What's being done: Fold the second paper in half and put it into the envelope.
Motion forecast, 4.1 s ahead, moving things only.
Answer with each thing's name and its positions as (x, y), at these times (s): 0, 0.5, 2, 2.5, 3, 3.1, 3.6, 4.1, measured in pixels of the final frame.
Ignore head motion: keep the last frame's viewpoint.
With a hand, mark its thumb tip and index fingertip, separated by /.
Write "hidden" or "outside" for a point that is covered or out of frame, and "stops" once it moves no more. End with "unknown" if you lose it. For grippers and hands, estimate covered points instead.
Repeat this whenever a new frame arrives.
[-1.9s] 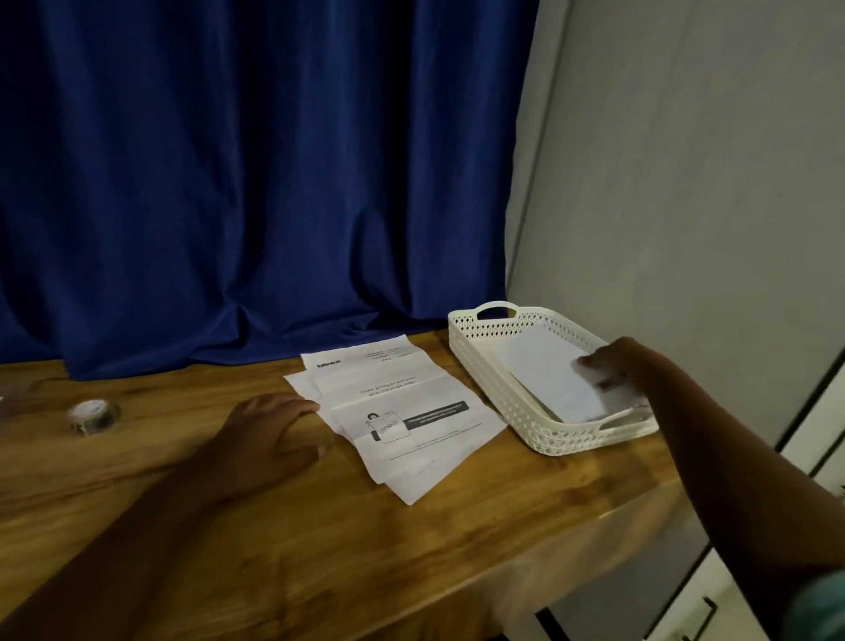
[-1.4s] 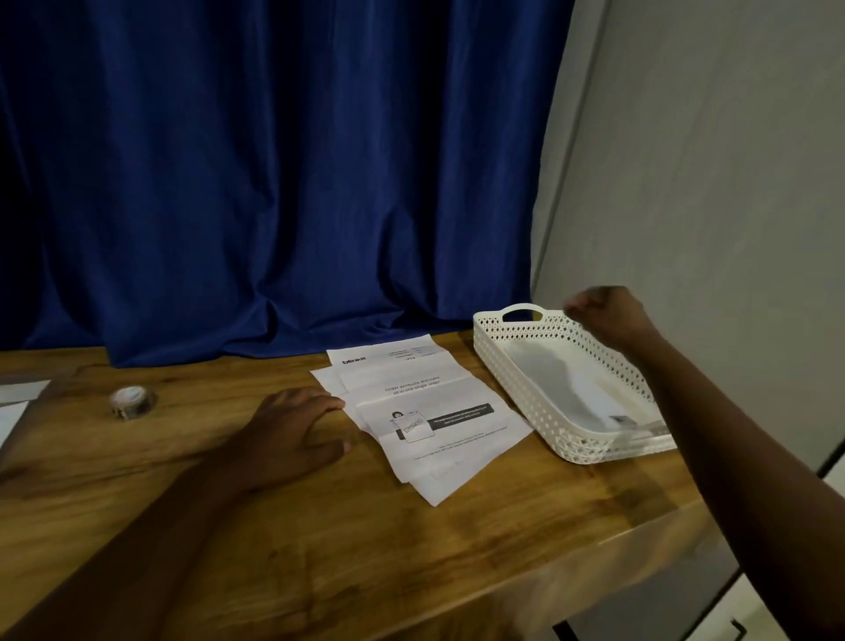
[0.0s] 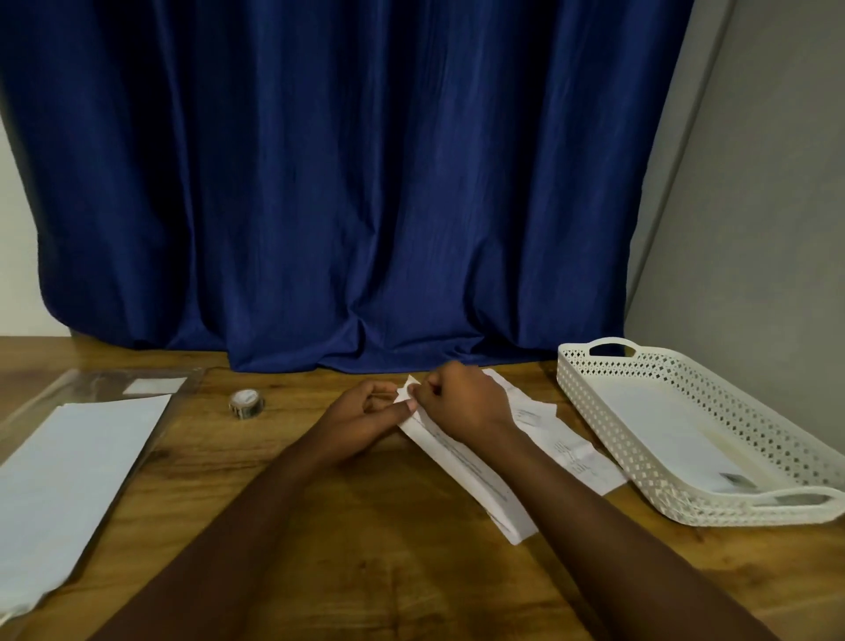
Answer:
printed letter with black banner: (456, 452) (399, 440) (394, 439) (407, 433) (407, 436) (410, 435) (403, 434) (356, 444)
left hand: (419, 399)/(403, 393) (341, 403)/(314, 371) (380, 430)/(364, 395) (384, 431)/(365, 396) (383, 431)/(392, 399) (385, 434)/(399, 404) (403, 441)/(397, 412) (294, 358)/(304, 352)
right hand: (412, 382)/(437, 406) (393, 392)/(396, 407) (385, 423)/(380, 396) (457, 398)/(480, 385) (461, 391)/(490, 409) (464, 391)/(484, 407) (445, 352)/(422, 370) (401, 373)/(385, 394)

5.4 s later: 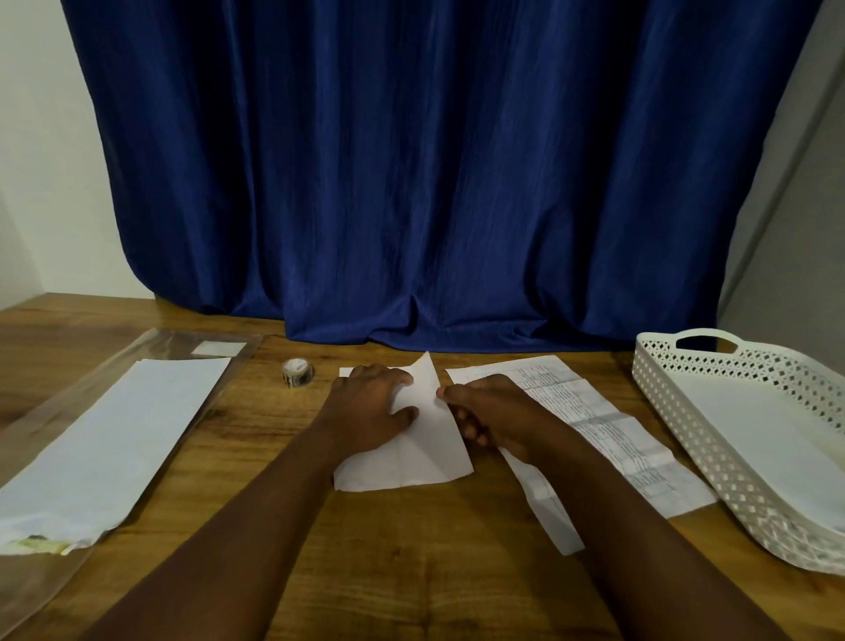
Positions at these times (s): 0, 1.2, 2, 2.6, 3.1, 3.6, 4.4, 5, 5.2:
printed letter with black banner: (407, 436) (437, 356) (441, 396) (445, 402) (425, 401) (438, 375) (449, 378) (441, 398) (436, 398)
left hand: (418, 405)/(411, 371) (383, 358)/(386, 343) (399, 381)/(397, 355) (442, 410)/(436, 371) (442, 419)/(431, 364) (435, 376)/(401, 298) (413, 403)/(405, 382) (214, 414)/(158, 383) (196, 440)/(136, 416)
right hand: (440, 385)/(454, 415) (492, 370)/(489, 353) (530, 365)/(506, 352) (462, 377)/(458, 350) (438, 403)/(435, 368) (453, 368)/(461, 360) (454, 363)/(460, 360) (437, 386)/(442, 374) (431, 383)/(438, 368)

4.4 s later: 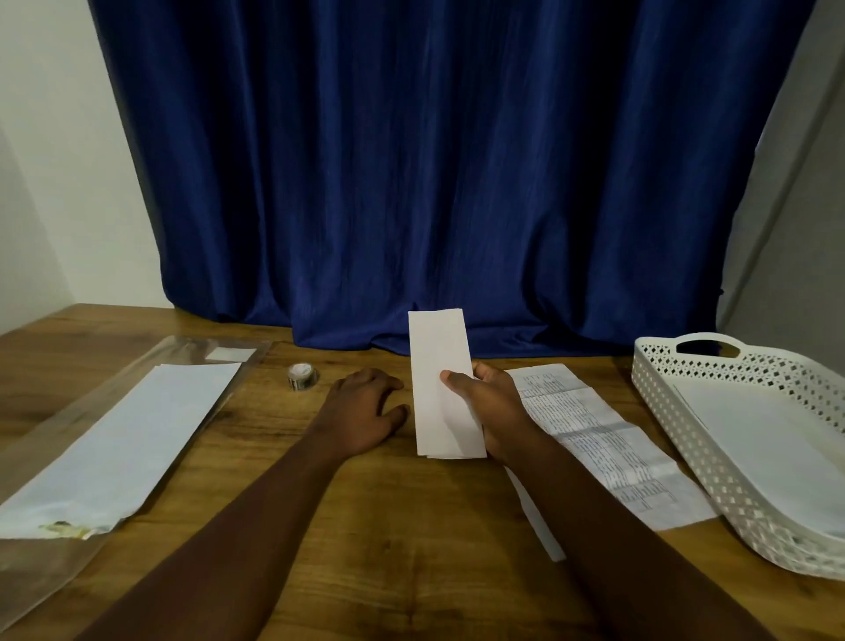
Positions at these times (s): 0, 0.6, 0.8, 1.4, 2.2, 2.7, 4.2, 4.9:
printed letter with black banner: (442, 383) (435, 403) (430, 403) (434, 398) (479, 381) (451, 327) (462, 326) (461, 335)
white envelope: (135, 440) (135, 440) (145, 432) (87, 413) (420, 258) (381, 317) (364, 328) (302, 321)
left hand: (408, 407)/(403, 387) (219, 416)/(169, 387) (203, 441)/(149, 418) (101, 346)/(87, 367) (402, 310)/(404, 308) (401, 298)/(434, 330) (368, 295)/(386, 318) (298, 279)/(312, 308)
right hand: (447, 368)/(454, 366) (431, 391)/(437, 379) (425, 388)/(433, 374) (429, 373)/(435, 369) (477, 327)/(479, 346) (453, 360)/(446, 354) (452, 350)/(453, 340) (477, 345)/(483, 336)

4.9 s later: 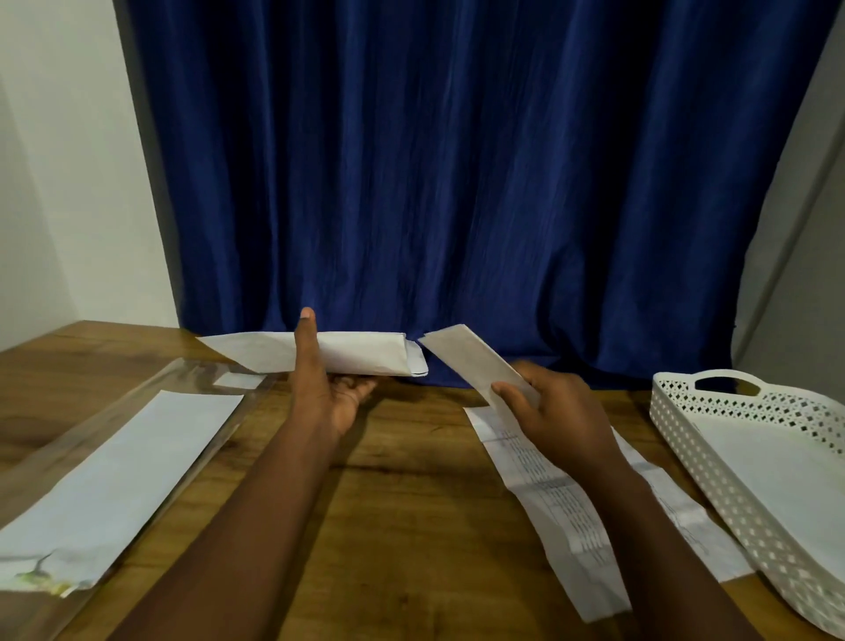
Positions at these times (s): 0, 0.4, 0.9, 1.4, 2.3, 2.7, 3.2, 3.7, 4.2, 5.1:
printed letter with black banner: (482, 370) (467, 383) (498, 412) (470, 412) (488, 426) (503, 396) (505, 368) hidden hidden hidden
white envelope: (321, 353) (326, 349) (392, 367) (354, 365) (395, 326) (408, 328) (405, 330) (438, 334) (428, 327) (424, 350)
left hand: (317, 308)/(327, 337) (338, 305)/(329, 339) (415, 339)/(356, 354) (377, 333)/(330, 362) (415, 359)/(402, 343) (422, 356)/(410, 336) (428, 361)/(416, 340) (458, 376)/(446, 352) (452, 374)/(438, 352) (417, 360)/(403, 339)
right hand: (499, 382)/(503, 371) (491, 396)/(494, 395) (478, 406)/(486, 381) (486, 417)/(486, 409) (486, 387)/(486, 396) (499, 373)/(497, 373) (492, 376)/(484, 382) (504, 386)/(493, 383) (511, 365)/(515, 353) (536, 360)/(546, 338)

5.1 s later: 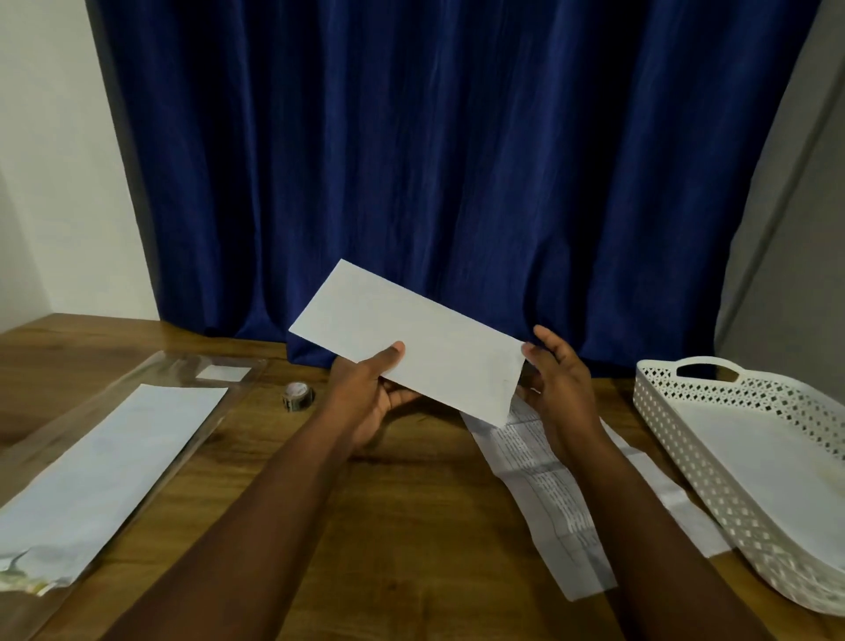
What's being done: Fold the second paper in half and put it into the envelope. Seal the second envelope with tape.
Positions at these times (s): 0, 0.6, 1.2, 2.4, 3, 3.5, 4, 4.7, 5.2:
white envelope: (412, 340) (436, 329) (384, 441) (377, 452) stops
small roll of patterned tape: (297, 395) (297, 383) (297, 370) (438, 390) (437, 381) (398, 393) (395, 393) (380, 393) (380, 393)
short piece of patterned tape: hidden hidden hidden hidden (458, 384) (485, 375) (496, 386) (455, 424) (449, 427)
left hand: (404, 350)/(390, 329) (389, 354)/(378, 332) (315, 375)/(297, 369) (457, 408)/(437, 373) (441, 395)/(426, 352) (405, 408)/(397, 363) (410, 392)/(404, 350) (454, 459)/(438, 420) (453, 457)/(441, 419)
right hand: (523, 349)/(533, 326) (491, 359)/(493, 346) (435, 475)/(422, 444) (462, 388)/(456, 385) (469, 379)/(464, 379) (494, 371)/(489, 373) (500, 381)/(501, 386) (457, 423)/(459, 429) (448, 426)/(451, 424)

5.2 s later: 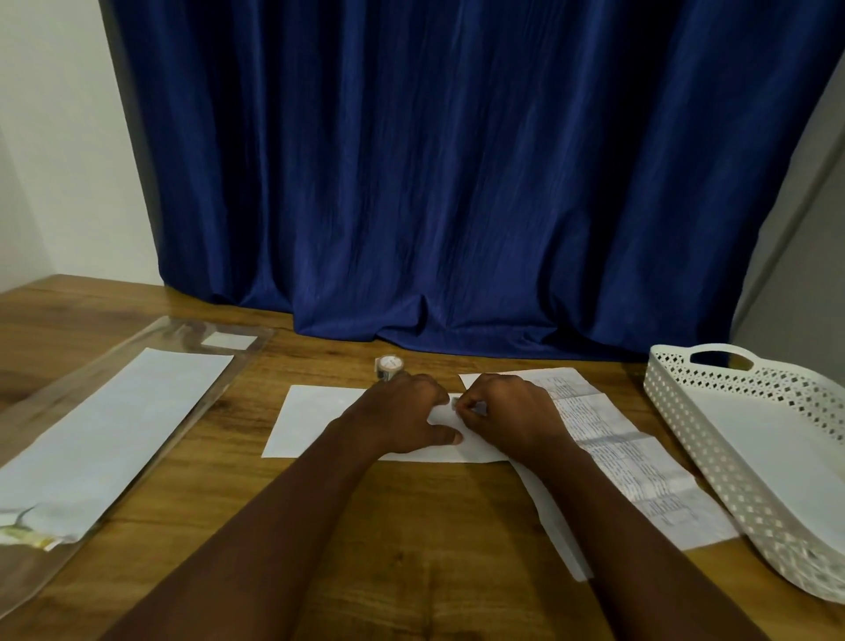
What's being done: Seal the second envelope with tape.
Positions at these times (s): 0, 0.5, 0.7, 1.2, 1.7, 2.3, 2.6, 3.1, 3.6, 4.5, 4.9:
left hand: (460, 433)/(449, 395) (461, 436)/(456, 406) (462, 435)/(457, 409) (460, 439)/(454, 412) (461, 407)/(443, 383) (465, 390)/(457, 382) (454, 381)/(455, 383) (445, 372)/(444, 374) (455, 399)/(451, 371) (455, 390)/(457, 365) (431, 382)/(455, 353)
right hand: (456, 402)/(458, 400) (470, 422)/(464, 424) (473, 412)/(463, 416) (471, 415)/(450, 391) (464, 404)/(472, 385) (464, 388)/(469, 388) (461, 381)/(465, 390) (464, 380)/(462, 387) (457, 392)/(455, 375) (461, 377)/(461, 386) (462, 376)/(467, 393)

